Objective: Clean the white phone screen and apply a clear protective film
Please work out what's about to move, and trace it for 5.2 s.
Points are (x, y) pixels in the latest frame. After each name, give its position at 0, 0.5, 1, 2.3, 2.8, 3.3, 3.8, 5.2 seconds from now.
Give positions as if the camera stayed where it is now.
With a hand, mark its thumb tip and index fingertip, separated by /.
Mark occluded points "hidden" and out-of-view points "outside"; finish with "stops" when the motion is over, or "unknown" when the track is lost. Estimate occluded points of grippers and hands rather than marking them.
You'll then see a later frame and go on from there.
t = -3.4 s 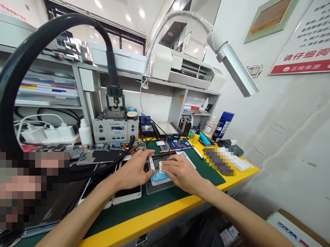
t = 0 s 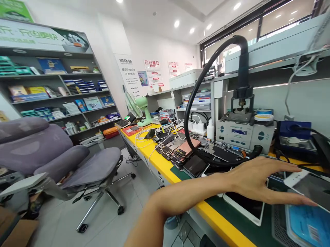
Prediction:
white smartphone: (312, 188) (329, 189) outside outside outside outside outside outside
left hand: (314, 207)/(312, 168) (310, 197)/(294, 182) outside outside outside outside/(307, 188) outside/(290, 192) (297, 140)/(315, 155)

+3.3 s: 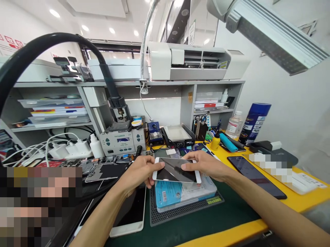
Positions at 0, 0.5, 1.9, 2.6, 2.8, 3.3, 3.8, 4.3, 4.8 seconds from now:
white smartphone: (176, 170) (174, 176) stops
clear protective film: hidden (170, 157) (171, 138) (171, 141) (176, 132) (171, 131) stops
left hand: (167, 163)/(158, 168) (164, 165)/(154, 178) (143, 140)/(154, 146) (141, 143)/(147, 147) (142, 143)/(147, 148) (145, 145)/(150, 149) (149, 146)/(152, 150) (150, 147)/(152, 151) (152, 148)/(154, 152)
right hand: (181, 168)/(180, 167) (179, 171)/(178, 171) (195, 146)/(192, 142) (190, 141)/(188, 140) (189, 133)/(188, 134) (181, 135)/(177, 133) (181, 137)/(176, 135) stops

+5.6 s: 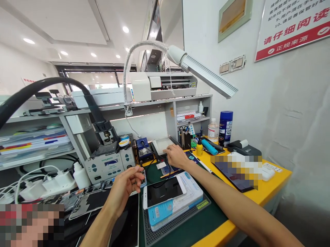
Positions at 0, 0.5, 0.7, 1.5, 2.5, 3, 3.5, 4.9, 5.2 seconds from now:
clear protective film: (162, 146) (163, 146) (163, 146) (165, 144) (122, 159) (126, 166) (127, 168) (146, 163) (144, 165)
left hand: (140, 166)/(143, 169) (140, 166)/(143, 169) (140, 166)/(143, 169) (141, 166)/(143, 169) (128, 161)/(132, 157) (125, 163)/(124, 165) (130, 163)/(130, 164) (135, 163)/(141, 162) (135, 162)/(138, 162)
right hand: (169, 154)/(164, 152) (167, 155)/(164, 154) (168, 155)/(165, 154) (176, 140)/(172, 137) (154, 153)/(153, 157) (171, 161)/(164, 155) (172, 139)/(172, 139) (155, 158)/(161, 162) (154, 158)/(159, 161)

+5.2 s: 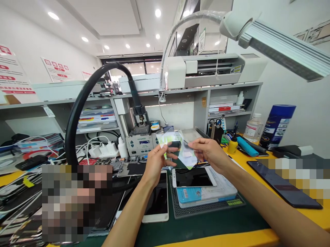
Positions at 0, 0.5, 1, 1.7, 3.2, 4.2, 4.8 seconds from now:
clear protective film: (177, 149) (178, 152) (176, 150) (170, 146) (173, 147) stops
left hand: (170, 144)/(172, 145) (169, 144)/(171, 145) (166, 143)/(167, 136) (159, 139)/(173, 139) (161, 142)/(173, 136) stops
right hand: (188, 144)/(191, 148) (187, 151)/(192, 154) (188, 149)/(191, 152) (179, 155)/(178, 156) (180, 154)/(179, 155) stops

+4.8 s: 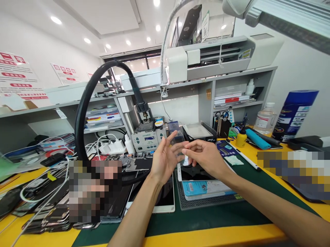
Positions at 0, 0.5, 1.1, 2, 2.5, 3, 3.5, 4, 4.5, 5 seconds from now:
clear protective film: (177, 142) (177, 142) (177, 142) (178, 142) (174, 143) (174, 139) (176, 138) (197, 131) stops
left hand: (165, 137)/(177, 131) (166, 137)/(177, 131) (166, 137)/(177, 132) (168, 138)/(179, 133) (173, 139)/(173, 132) (183, 146)/(183, 145) (168, 138)/(172, 139) (162, 137)/(173, 138) (167, 140)/(172, 141) (169, 141)/(173, 142)
right hand: (184, 149)/(185, 150) (183, 149)/(187, 150) (183, 150)/(187, 151) (185, 151)/(189, 151) (185, 145)/(188, 152) (181, 154)/(182, 160) (190, 140)/(192, 146) (213, 126)/(212, 126) (207, 135)/(204, 134) (202, 137)/(201, 139)

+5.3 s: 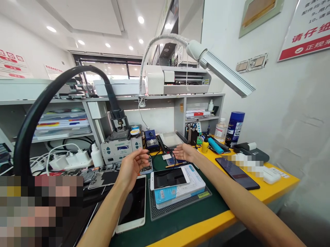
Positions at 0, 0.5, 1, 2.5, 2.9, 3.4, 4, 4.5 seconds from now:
clear protective film: (170, 141) (173, 139) (173, 139) (175, 139) (175, 137) (159, 126) (143, 136) (157, 147)
left hand: (143, 149)/(148, 151) (144, 149)/(148, 152) (143, 149)/(147, 152) (145, 150)/(148, 152) (145, 149)/(148, 151) (150, 150)/(151, 152) stops
right hand: (175, 145)/(174, 147) (187, 135)/(186, 141) (184, 142)/(186, 142) (192, 134)/(190, 135) (192, 128)/(192, 127) (179, 132)/(176, 131) (169, 142)/(164, 144) (168, 144)/(165, 148)

